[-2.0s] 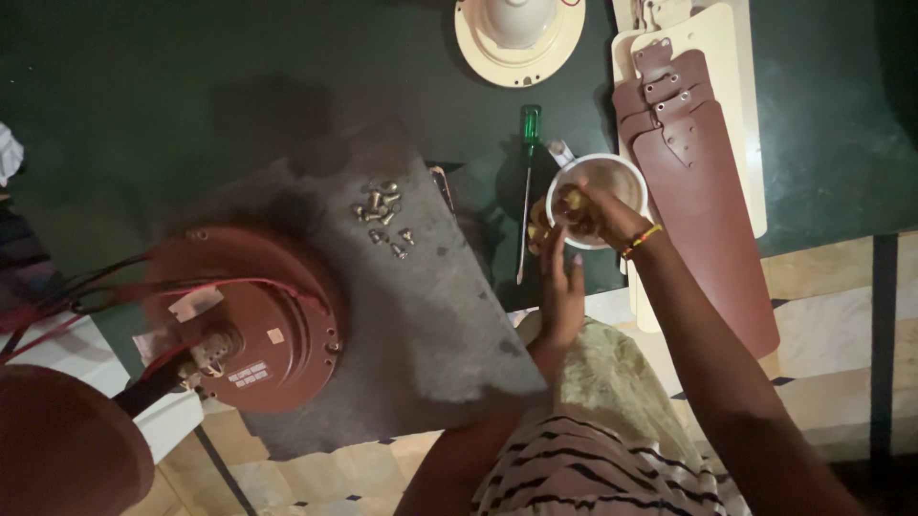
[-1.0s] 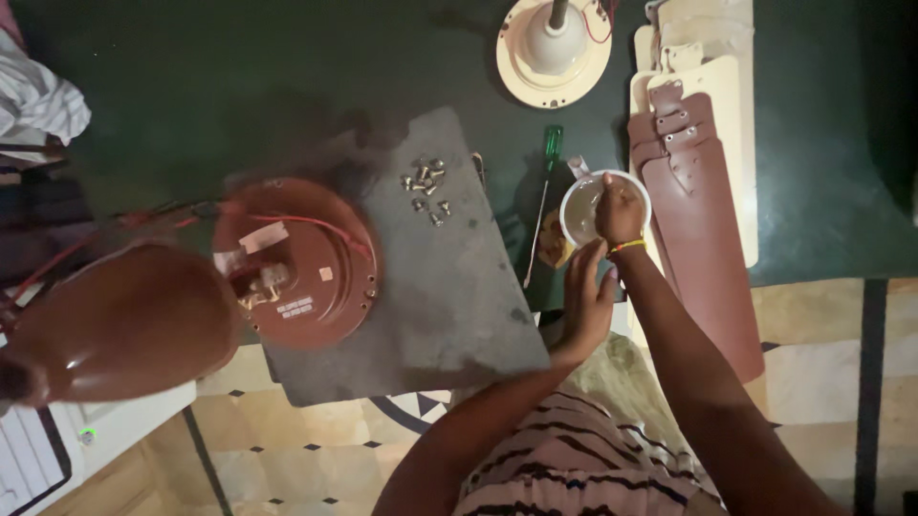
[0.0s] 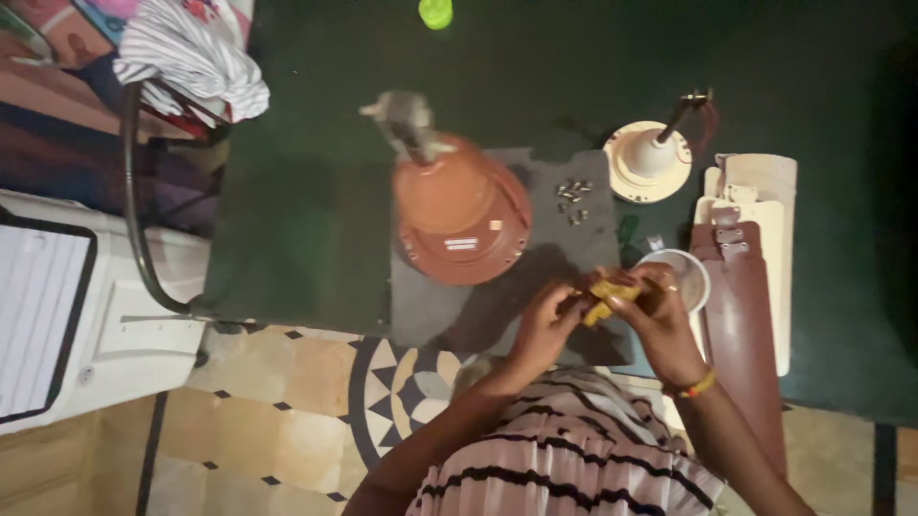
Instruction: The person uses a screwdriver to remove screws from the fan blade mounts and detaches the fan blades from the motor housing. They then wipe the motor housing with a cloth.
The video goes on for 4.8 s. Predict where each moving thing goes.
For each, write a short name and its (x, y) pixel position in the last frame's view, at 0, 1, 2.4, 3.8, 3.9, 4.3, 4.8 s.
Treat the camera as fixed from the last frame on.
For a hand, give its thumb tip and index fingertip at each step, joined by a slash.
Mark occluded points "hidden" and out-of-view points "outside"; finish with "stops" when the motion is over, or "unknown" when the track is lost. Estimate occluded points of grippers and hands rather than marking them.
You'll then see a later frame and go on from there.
brown ceiling fan motor with downrod: (459, 215) (488, 198) (485, 211) (483, 199) stops
yellow and maroon cloth: (607, 297) (477, 243) (555, 227) (554, 260) (564, 255) (556, 251) (545, 256)
left hand: (586, 301)/(581, 286) (446, 200)/(428, 180) (441, 178)/(439, 134) (507, 199)/(456, 127) (504, 199)/(458, 130) (502, 201)/(458, 135) (496, 198)/(456, 140)
right hand: (617, 301)/(633, 281) (510, 237)/(518, 220) (575, 207)/(572, 193) (587, 245)/(595, 247) (592, 241)/(599, 245) (584, 240)/(589, 244) (556, 250)/(567, 243)

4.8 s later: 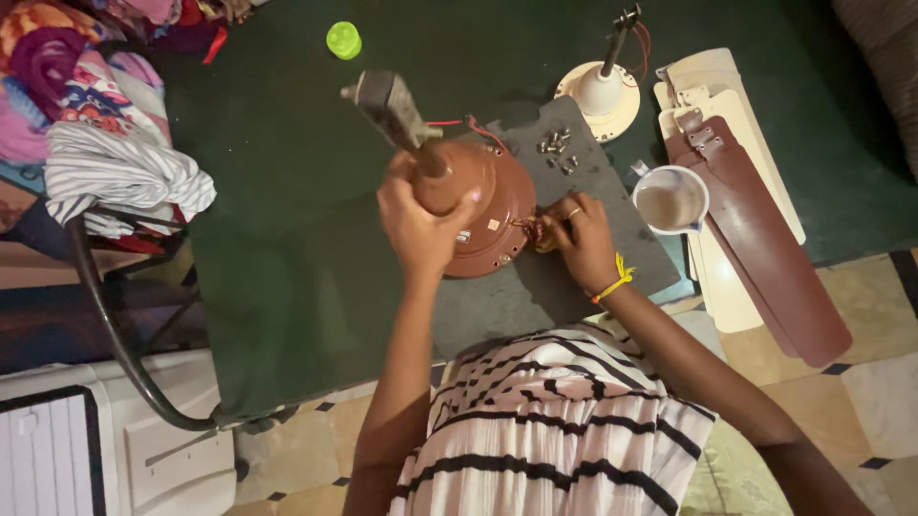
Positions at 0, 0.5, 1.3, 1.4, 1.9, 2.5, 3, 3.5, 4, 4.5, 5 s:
brown ceiling fan motor with downrod: (469, 205) (462, 215) (482, 211) (487, 212) (490, 215) (487, 217) (500, 224) (491, 222) (499, 228) (507, 226) (509, 225)
yellow and maroon cloth: (541, 232) (546, 190) (511, 194) (501, 205) (503, 183) (504, 162) (517, 203) (529, 220) (483, 205) (489, 224) (500, 221)
left hand: (473, 199)/(414, 164) (492, 221)/(421, 204) (497, 225)/(441, 188) (495, 224)/(446, 187) (483, 232)/(457, 205) (464, 222)/(427, 204) (503, 232)/(429, 178) (470, 226)/(461, 197) (519, 229)/(486, 192) (519, 233)/(468, 183) (523, 236)/(491, 189)
right hand: (548, 222)/(556, 211) (552, 191)/(556, 183) (520, 191)/(512, 170) (516, 202)/(508, 182) (515, 168)/(511, 159) (489, 169)/(473, 157) (491, 170)/(471, 174) (535, 218)/(531, 199) (472, 225)/(484, 194) (504, 207)/(480, 140) (500, 217)/(500, 172)

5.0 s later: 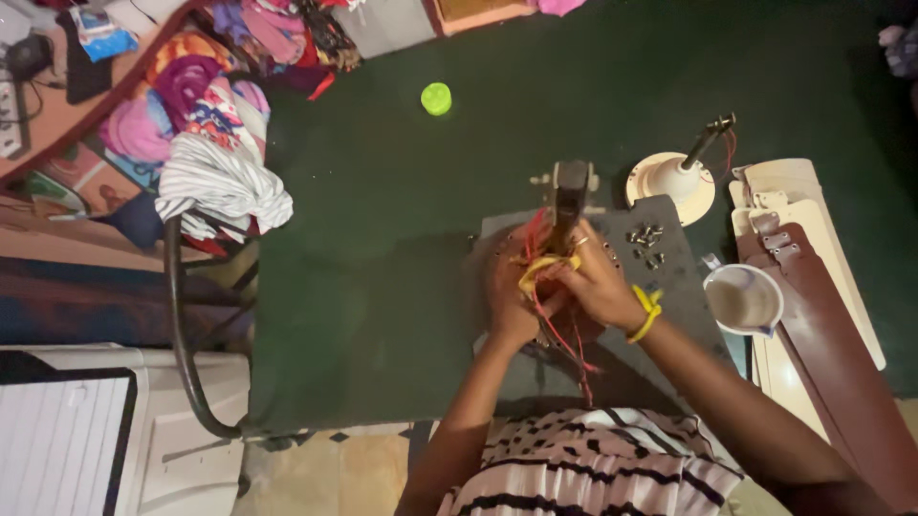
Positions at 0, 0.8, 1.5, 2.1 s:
yellow and maroon cloth: (548, 272) (604, 186) (640, 162) (594, 264)
left hand: (568, 290)/(544, 242) (571, 299)/(540, 232) (577, 289)/(559, 238) (507, 292)/(487, 263)
right hand: (549, 269)/(556, 228) (612, 231)/(541, 193) (624, 175)/(596, 141) (598, 267)/(597, 228)

